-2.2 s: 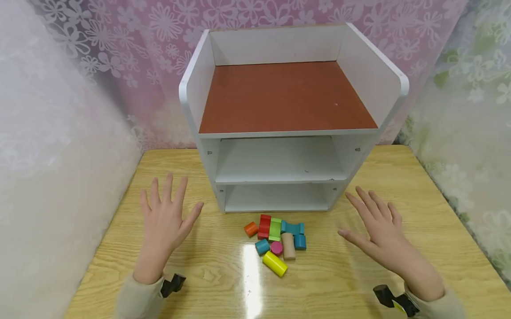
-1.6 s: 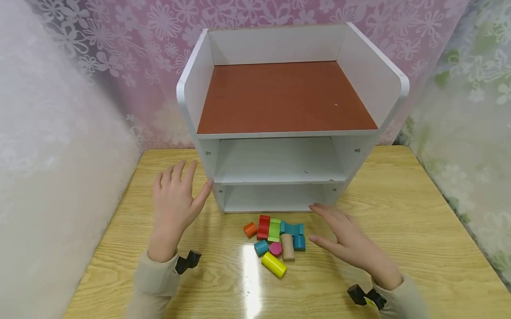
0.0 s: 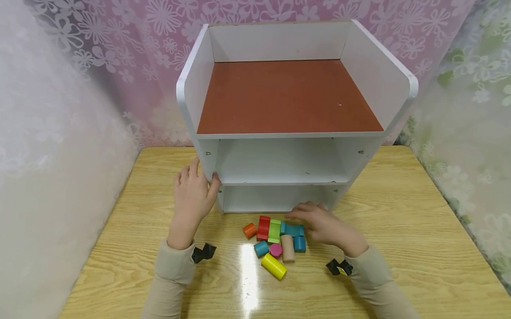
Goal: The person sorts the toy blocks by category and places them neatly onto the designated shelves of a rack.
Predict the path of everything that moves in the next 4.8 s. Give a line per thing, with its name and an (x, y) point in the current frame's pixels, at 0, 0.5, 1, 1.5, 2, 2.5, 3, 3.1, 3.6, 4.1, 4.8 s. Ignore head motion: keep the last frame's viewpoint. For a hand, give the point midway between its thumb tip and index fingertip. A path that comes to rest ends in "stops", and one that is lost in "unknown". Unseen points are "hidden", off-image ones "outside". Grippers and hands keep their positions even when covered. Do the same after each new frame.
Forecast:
teal arch block: (292, 229) (292, 229) (293, 230) (294, 229) (296, 230) (298, 229) (300, 228) (301, 227) (303, 223) (301, 216) (280, 161)
right hand: (302, 220) (298, 222) (299, 225) (301, 226) (303, 227) (305, 227) (304, 227) (305, 226) (307, 223) (305, 217) (285, 161)

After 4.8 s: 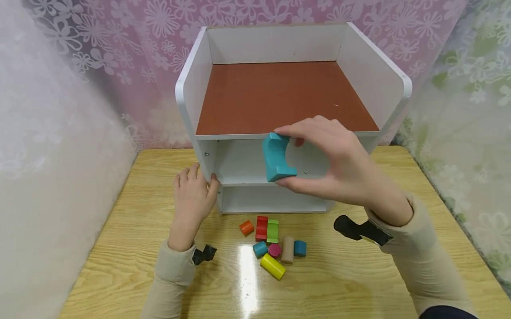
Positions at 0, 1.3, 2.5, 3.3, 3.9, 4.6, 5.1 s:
teal arch block: (277, 158) (231, 112) stops
right hand: (282, 159) (235, 114) (235, 103) (268, 183) (279, 213) (281, 221) (280, 228)

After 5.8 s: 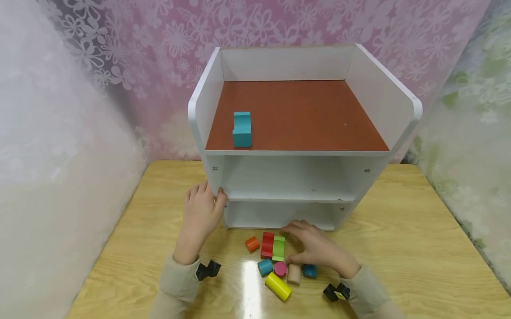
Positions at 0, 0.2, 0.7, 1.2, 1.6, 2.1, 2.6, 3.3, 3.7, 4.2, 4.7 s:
lime green arch block: (279, 248) (279, 248) (279, 247) (279, 245) (283, 240) (290, 240) (298, 247) (300, 218) (301, 163) (297, 126) (296, 129)
right hand: (287, 246) (285, 246) (285, 245) (284, 244) (288, 239) (296, 239) (302, 245) (307, 216) (312, 163) (303, 125) (303, 128)

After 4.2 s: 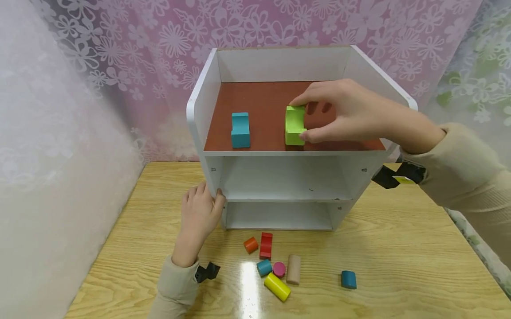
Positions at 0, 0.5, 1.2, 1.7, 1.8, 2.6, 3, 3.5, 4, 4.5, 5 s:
right hand: (301, 125) (300, 127) (303, 120) (311, 122) (312, 134) (293, 214) (292, 222) (282, 231) (268, 237) stops

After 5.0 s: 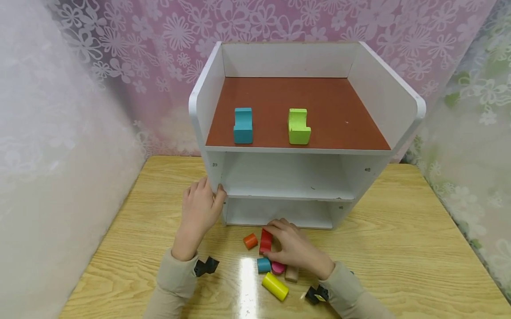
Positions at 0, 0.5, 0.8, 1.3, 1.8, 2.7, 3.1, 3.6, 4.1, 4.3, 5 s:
red arch block: (266, 241) (269, 238) (274, 235) (288, 237) (305, 235) (344, 157) (349, 129) stops
right hand: (268, 239) (271, 236) (276, 234) (288, 236) (307, 234) (355, 157) (360, 131) (359, 129) (357, 127) (356, 124) (333, 169)

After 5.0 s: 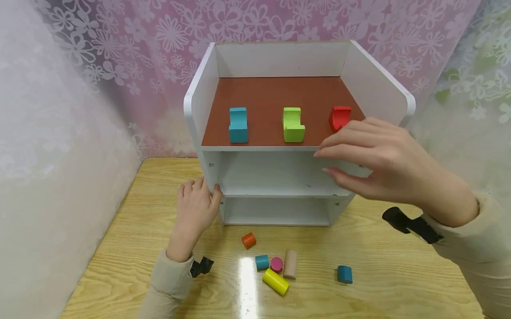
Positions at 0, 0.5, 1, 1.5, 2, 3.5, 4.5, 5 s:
short blue cylinder block: (344, 274) (344, 274) (344, 274) (344, 274) (342, 275) (312, 253) (266, 203) (248, 179)
right hand: (326, 165) (315, 208) (311, 237) (340, 251) (342, 260) (312, 252) (266, 202) (250, 177)

